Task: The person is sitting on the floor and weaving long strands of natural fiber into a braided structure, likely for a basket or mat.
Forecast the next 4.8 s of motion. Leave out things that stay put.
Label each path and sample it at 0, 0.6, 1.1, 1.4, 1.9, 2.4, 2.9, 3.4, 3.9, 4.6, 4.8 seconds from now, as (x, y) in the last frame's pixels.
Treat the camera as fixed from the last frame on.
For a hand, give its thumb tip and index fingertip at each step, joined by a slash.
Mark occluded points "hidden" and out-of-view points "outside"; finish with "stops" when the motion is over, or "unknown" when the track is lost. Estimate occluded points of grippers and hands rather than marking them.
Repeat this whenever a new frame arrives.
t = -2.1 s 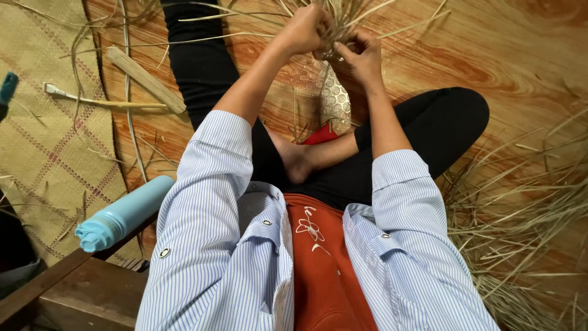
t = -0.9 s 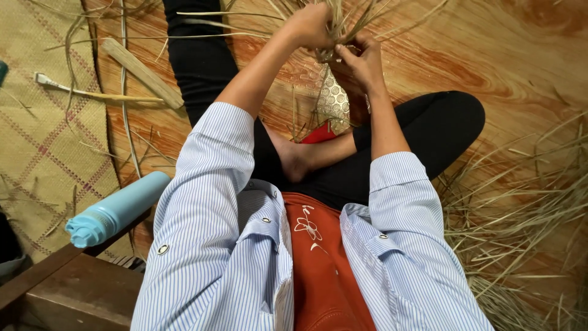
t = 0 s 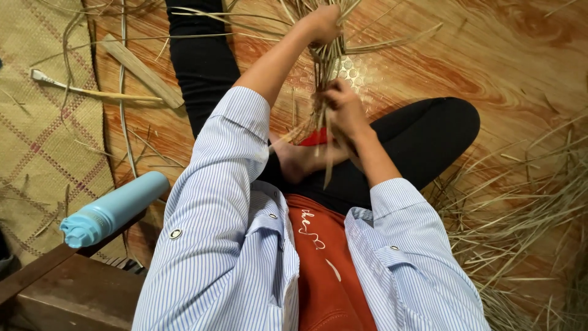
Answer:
braided bundle of straw fibers: (327, 53) (325, 50) (328, 51) (324, 54) (331, 53) (331, 52) (331, 53) (339, 40) (338, 43) (340, 38) (339, 37)
left hand: (338, 34)/(333, 30) (336, 35)/(331, 35) (326, 47)/(329, 42) (333, 47)/(331, 34) (337, 32)/(339, 30) (342, 32)/(343, 25) (341, 31)/(354, 1) (336, 20)/(338, 5) unknown
right hand: (328, 105)/(314, 97) (359, 69)/(357, 62) (345, 52)/(336, 41) (335, 56)/(335, 57) (343, 41)/(335, 59) (329, 53)/(318, 58) (318, 61)/(314, 68) (338, 55)/(334, 41) (348, 45)/(349, 46) stops

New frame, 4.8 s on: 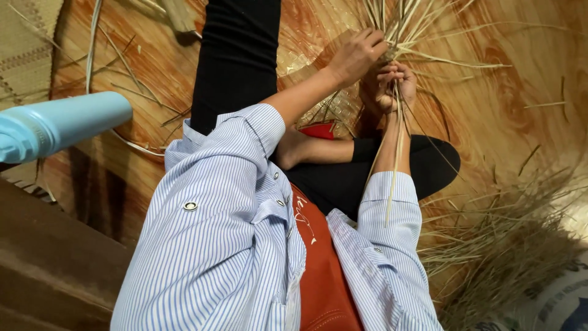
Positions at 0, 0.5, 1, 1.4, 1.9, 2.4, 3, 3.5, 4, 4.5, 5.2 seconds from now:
left hand: (379, 46)/(383, 46) (378, 45)/(381, 48) (376, 58)/(370, 71) (369, 50)/(366, 63) (372, 55)/(370, 63) (373, 55)/(367, 64) (375, 58)/(372, 62) (372, 49)/(377, 48) (377, 53)/(386, 40) (367, 46)/(402, 24) (375, 46)/(407, 25)
right hand: (398, 63)/(399, 65) (396, 62)/(396, 63) (376, 63)/(373, 63) (372, 60)/(366, 69) (368, 67)/(364, 75) (375, 70)/(374, 70) (376, 67)/(374, 66) (378, 67)/(380, 67) (383, 62)/(387, 56) (387, 60)/(386, 51) (390, 57)/(397, 56)

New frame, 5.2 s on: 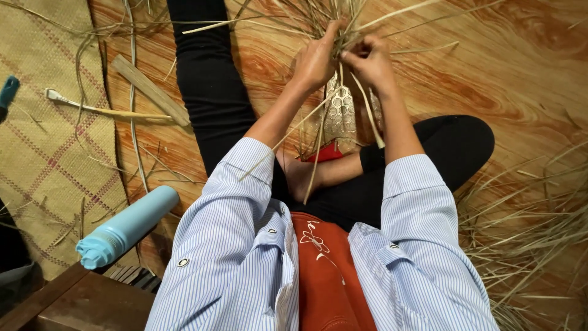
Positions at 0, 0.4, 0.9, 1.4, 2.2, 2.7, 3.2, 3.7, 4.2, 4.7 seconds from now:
left hand: (327, 55)/(343, 23) (345, 57)/(351, 32) (339, 59)/(344, 29) (342, 61)/(340, 37) (346, 60)/(347, 54) (340, 63)/(345, 49) (341, 62)/(339, 47) (342, 64)/(338, 52) (341, 67)/(344, 59) (338, 66)/(339, 57)
right hand: (346, 56)/(351, 52) (360, 50)/(366, 48) (362, 51)/(367, 53) (361, 57)/(364, 56) (354, 64)/(351, 59) (356, 64)/(356, 58) (364, 66)/(365, 60) (361, 65)/(362, 64) (349, 66)/(349, 59) (351, 67)/(353, 59)

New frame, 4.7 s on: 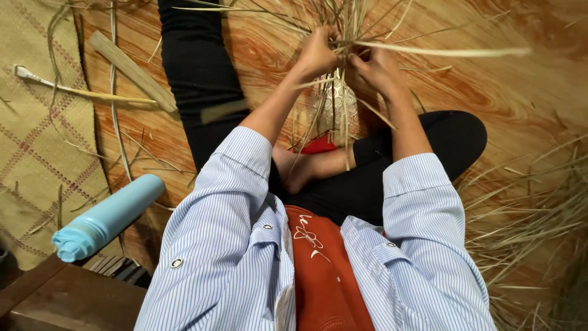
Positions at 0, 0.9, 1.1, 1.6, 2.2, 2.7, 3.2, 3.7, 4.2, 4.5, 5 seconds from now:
braided bundle of straw fibers: (342, 48) (346, 52) (346, 51) (346, 51) (347, 55) (348, 56) (352, 60) (347, 60) stops
left hand: (340, 59)/(342, 49) (343, 59)/(339, 53) (342, 57)/(342, 52) (344, 61)/(345, 52) (346, 65)/(345, 58) (348, 62)/(344, 57) (349, 66)/(345, 59) (346, 59)/(341, 56) (346, 67)/(348, 60) (352, 57)/(348, 56) (345, 67)/(344, 58)
right hand: (352, 59)/(355, 52) (362, 66)/(365, 61) (361, 66)/(361, 62) (363, 65)/(364, 59) (326, 97)/(328, 87) (309, 107)/(308, 100) (302, 106)/(302, 106) (416, 102)/(420, 95) (355, 64)/(358, 57) (360, 61)/(362, 59) (360, 60)/(361, 60)

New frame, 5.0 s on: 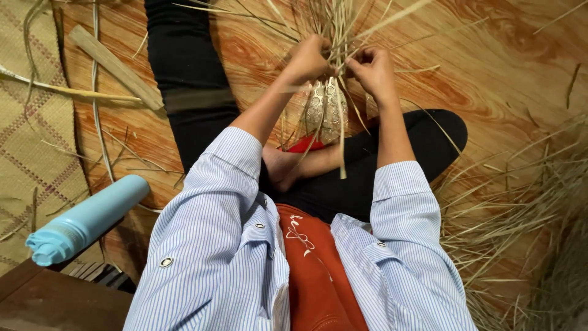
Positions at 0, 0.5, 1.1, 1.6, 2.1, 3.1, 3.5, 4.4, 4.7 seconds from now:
left hand: (334, 69)/(334, 61) (332, 69)/(333, 64) (332, 68)/(335, 62) (331, 70)/(336, 61) (336, 69)/(336, 65) (317, 66)/(323, 58) (338, 61)/(331, 71) (332, 77)/(330, 75) (326, 69)/(330, 67)
right hand: (349, 63)/(350, 63) (365, 81)/(348, 72) (347, 75)/(346, 73) (343, 77)/(348, 75) (341, 73)/(345, 70) (345, 71)/(347, 69) (344, 71)/(349, 69) (342, 70)/(345, 67) (385, 46)/(388, 42)

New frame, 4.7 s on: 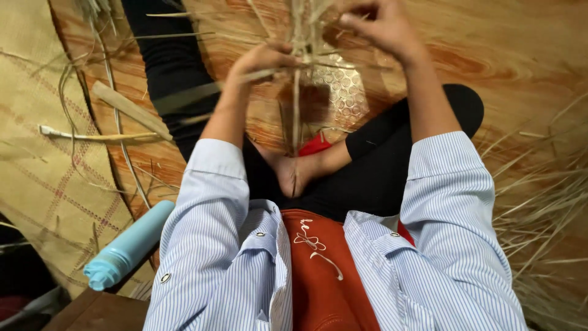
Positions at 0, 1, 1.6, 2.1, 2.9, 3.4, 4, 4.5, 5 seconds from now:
left hand: (294, 64)/(299, 60) (308, 73)/(307, 73) (310, 65)/(307, 73) (313, 65)/(309, 70) (304, 64)/(304, 69) (276, 51)/(289, 50) (291, 77)/(295, 73) (287, 58)/(291, 58) (305, 45)/(302, 40)
right hand: (344, 23)/(348, 18) (314, 55)/(315, 52) (314, 81)/(314, 79) (308, 73)/(316, 71) (325, 63)/(322, 53) (318, 62)/(325, 61) (316, 63)/(318, 56) (318, 67)/(315, 59) (318, 65)/(319, 63)

